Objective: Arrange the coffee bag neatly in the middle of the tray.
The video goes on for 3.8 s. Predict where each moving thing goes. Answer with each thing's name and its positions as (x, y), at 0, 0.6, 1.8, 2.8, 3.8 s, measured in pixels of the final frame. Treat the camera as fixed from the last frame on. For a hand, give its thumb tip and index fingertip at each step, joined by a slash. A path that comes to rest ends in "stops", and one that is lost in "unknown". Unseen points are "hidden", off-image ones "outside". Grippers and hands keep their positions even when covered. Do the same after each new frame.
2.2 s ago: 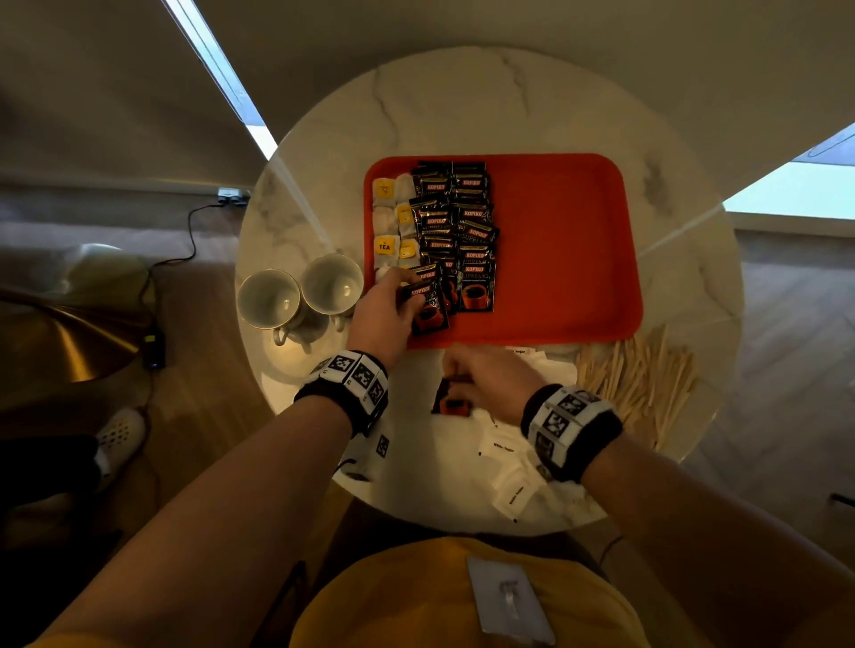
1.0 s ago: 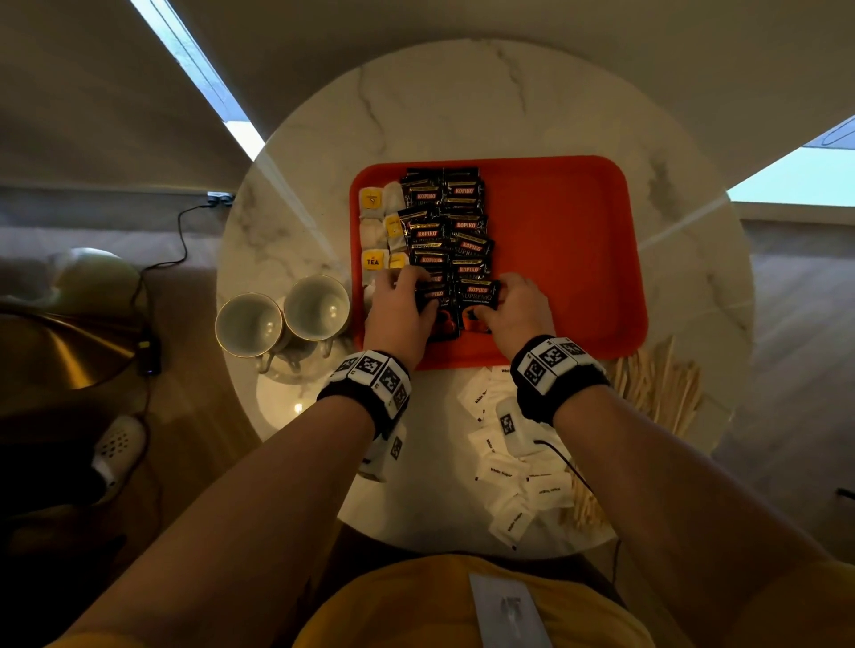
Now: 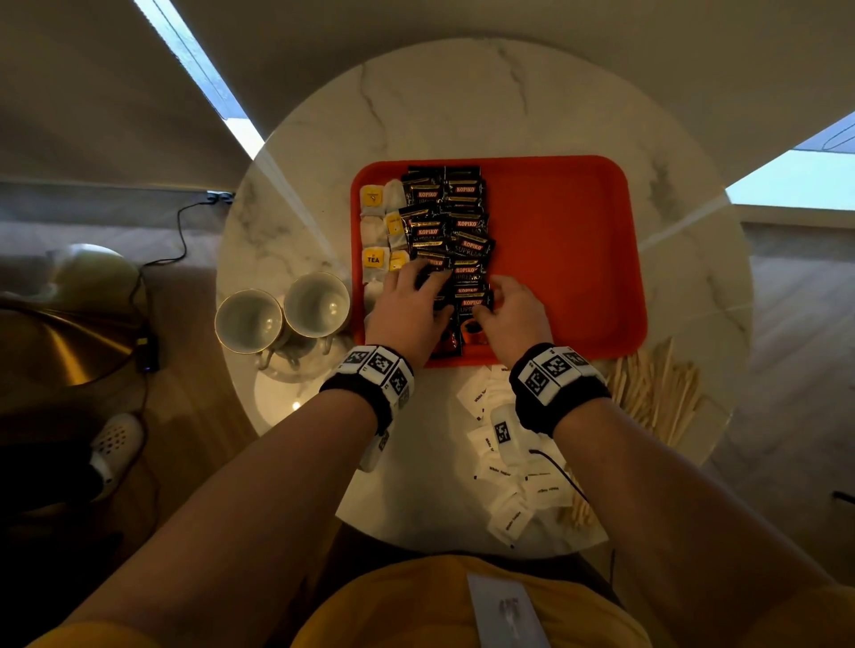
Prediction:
left hand: (448, 305)/(443, 266) (441, 241)/(422, 208) (446, 215)/(433, 198) (425, 219)/(411, 196) (431, 257)/(418, 233)
right hand: (475, 304)/(484, 278) (476, 257)/(479, 234) (460, 205)/(453, 186) (497, 204)/(502, 186) (488, 250)/(488, 235)

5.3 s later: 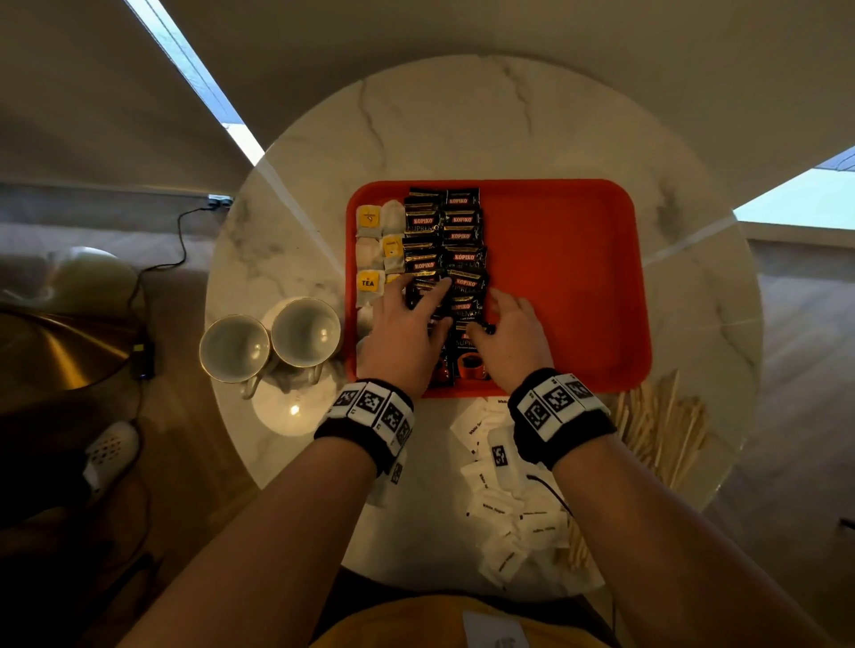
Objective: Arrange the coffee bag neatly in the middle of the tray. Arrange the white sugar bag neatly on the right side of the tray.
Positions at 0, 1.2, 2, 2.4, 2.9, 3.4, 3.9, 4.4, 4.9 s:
bunch of white sugar packets: hidden hidden hidden (505, 415) (497, 440) (497, 421) (485, 364) (473, 297) (474, 231)
white sugar packet: hidden hidden hidden hidden hidden hidden hidden (548, 309) (524, 205)
left hand: (447, 321)/(440, 280) (438, 331)/(422, 302) (441, 323)/(421, 294) (501, 434)/(482, 401) (493, 452)/(487, 419) (495, 408)/(486, 399) (486, 355)/(473, 345) (480, 288)/(473, 280) (469, 228)/(462, 216)
right hand: (472, 321)/(489, 283) (469, 338)/(482, 322) (483, 310)/(496, 283) (518, 410)/(532, 395) (508, 437)/(509, 432) (511, 401)/(508, 398) (495, 370)/(506, 340) (547, 290)/(544, 290) (525, 211)/(530, 202)

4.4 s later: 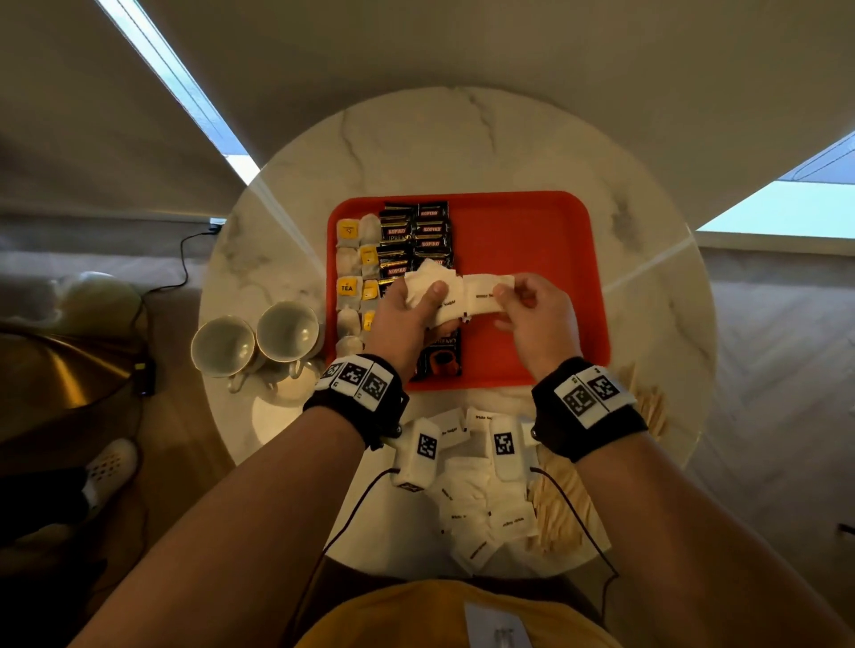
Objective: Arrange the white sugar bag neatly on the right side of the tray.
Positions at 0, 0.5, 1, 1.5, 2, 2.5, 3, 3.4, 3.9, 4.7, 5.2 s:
bunch of white sugar packets: (436, 293) (439, 236) (433, 213) (426, 216) (429, 219) (423, 213) (427, 219) (426, 210) (421, 217) (414, 213) hidden
white sugar packet: (488, 293) (481, 223) (466, 207) stops
white sugar packet: hidden hidden hidden (515, 215) (497, 214) (503, 204) stops
white sugar packet: hidden hidden hidden hidden hidden hidden hidden (460, 207) (509, 222) hidden hidden
white sugar packet: hidden hidden hidden hidden hidden hidden hidden hidden (436, 218) (471, 217) (469, 234)
left hand: (441, 284)/(437, 278) (434, 233)/(429, 224) (437, 215)/(429, 204) (423, 210)/(418, 208) (434, 223)/(424, 211) (415, 214)/(418, 213) (418, 227)/(418, 218) (427, 208)/(427, 212) (419, 216)/(411, 215) (418, 215)/(418, 216) (424, 223)/(421, 224)
right hand: (502, 284)/(498, 284) (489, 219)/(494, 212) (469, 188)/(471, 210) (529, 200)/(526, 201) (496, 185)/(503, 196) (492, 210)/(490, 207) (487, 196)/(497, 199) (459, 214)/(467, 201) (536, 208)/(526, 204) (490, 214)/(487, 210) (488, 220)/(492, 223)

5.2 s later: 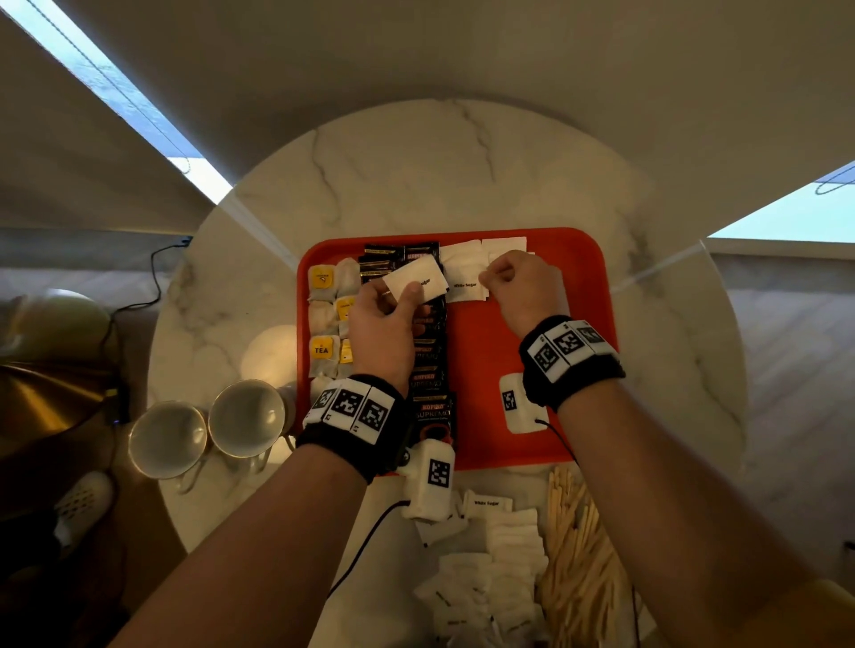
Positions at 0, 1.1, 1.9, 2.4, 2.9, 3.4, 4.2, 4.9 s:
white sugar packet: (415, 279) (511, 267) stops
bunch of white sugar packets: hidden hidden (496, 538) (506, 538) (469, 502) (448, 420) (422, 380) (422, 336)
white sugar packet: hidden hidden hidden hidden hidden (478, 457) (466, 310) (465, 311)
left hand: (410, 283)/(406, 281) (478, 410)/(478, 413) (435, 523)/(440, 482) (429, 491)/(437, 449) (455, 450)/(478, 454) (434, 403)/(453, 395) (411, 365)/(416, 358) (417, 325)/(427, 315)
right hand: (486, 268)/(491, 270) (537, 318)/(539, 317) (496, 562)/(490, 509) (489, 549)/(488, 505) (459, 475)/(457, 456) (467, 435)/(479, 400) (487, 288)/(478, 286) (484, 323)/(488, 318)

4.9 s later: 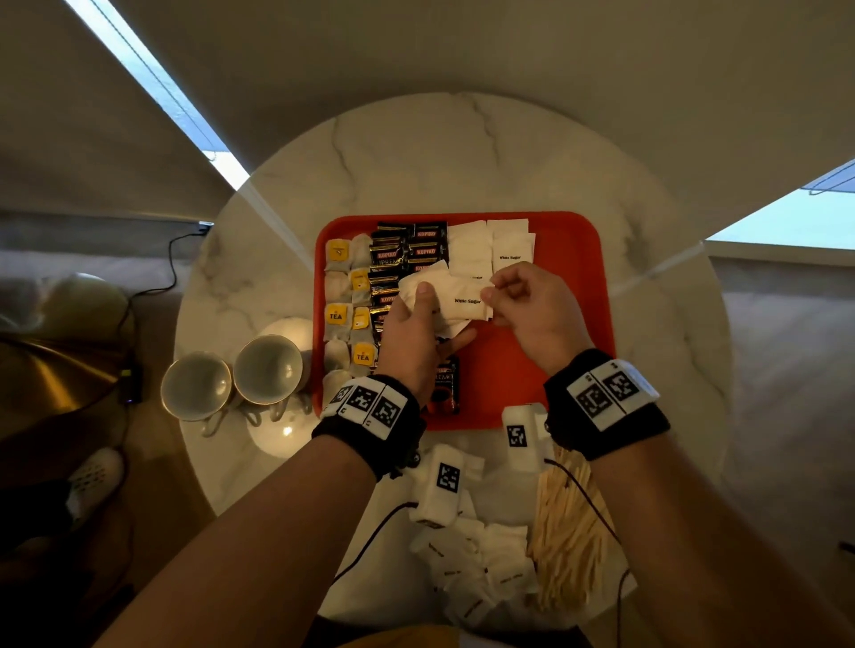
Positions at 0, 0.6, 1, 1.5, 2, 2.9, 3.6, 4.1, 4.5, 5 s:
bunch of white sugar packets: (430, 299) (431, 298) (445, 294) (419, 289) (431, 295) (427, 293) (451, 299) (421, 296) (441, 298) hidden
white sugar packet: (466, 298) (513, 273) (516, 264) (516, 264) (516, 264) (516, 264) hidden hidden hidden hidden
white sugar packet: hidden hidden hidden (491, 284) (474, 288) (476, 288) hidden hidden hidden hidden
white sugar packet: hidden hidden hidden hidden hidden (526, 287) (520, 276) (516, 267) stops
left hand: (426, 288)/(435, 282) (422, 286)/(426, 281) (437, 284)/(449, 284) (407, 280)/(413, 276) (424, 295)/(430, 287) (422, 288)/(424, 282) (451, 291)/(457, 285) (416, 291)/(421, 284) (431, 294)/(442, 293) (437, 303)/(429, 287)
right hand: (486, 288)/(490, 283) (530, 260)/(536, 256) (457, 296)/(473, 293) (512, 277)/(512, 272) (494, 276)/(501, 280) (546, 280)/(544, 277) (475, 288)/(480, 289) (500, 291)/(500, 286) (482, 271)/(484, 281) (540, 288)/(538, 282)

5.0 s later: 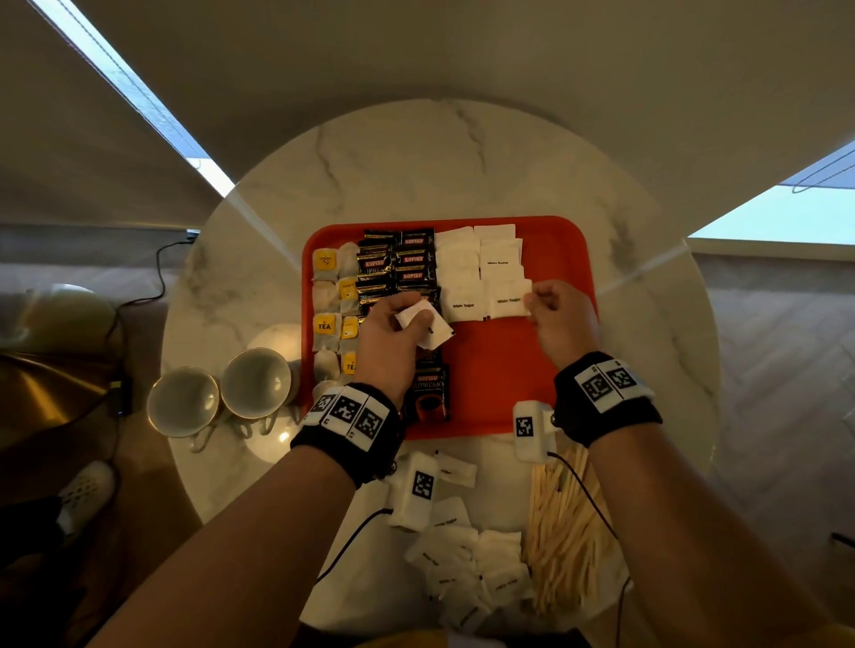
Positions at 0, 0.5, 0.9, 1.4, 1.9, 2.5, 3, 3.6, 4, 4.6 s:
white sugar packet: (426, 323) (437, 322) (456, 334) (466, 316) stops
bunch of white sugar packets: hidden hidden hidden hidden (460, 563) (465, 552) (462, 531) (458, 456) (460, 386) (436, 324)
left hand: (425, 312)/(416, 296) (426, 302)/(430, 300) (449, 310)/(452, 311) (424, 329)/(435, 336) (448, 433)/(448, 433) (451, 551)/(442, 517) (428, 492)/(421, 475) (433, 391)/(460, 414) (431, 350)/(452, 350) (432, 316)/(428, 309)
right hand: (527, 293)/(526, 287) (528, 298)/(535, 296) (461, 318)/(464, 315) (477, 307)/(480, 304) (481, 378)/(481, 383) (486, 554)/(483, 519) (484, 491)/(478, 476) (456, 411)/(448, 408) (453, 384)/(477, 356) (530, 308)/(520, 302)

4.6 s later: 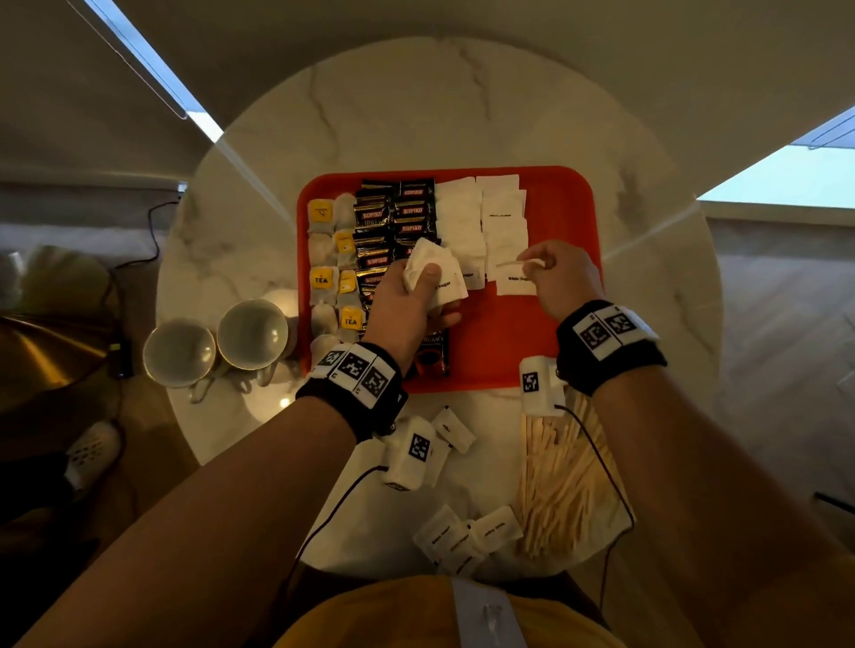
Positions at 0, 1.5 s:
bunch of white sugar packets: (436, 273) (415, 286)
white sugar packet: (517, 278) (509, 259)
left hand: (432, 267)/(428, 260) (414, 286)/(414, 280)
right hand: (532, 261)/(522, 256) (481, 281)/(481, 278)

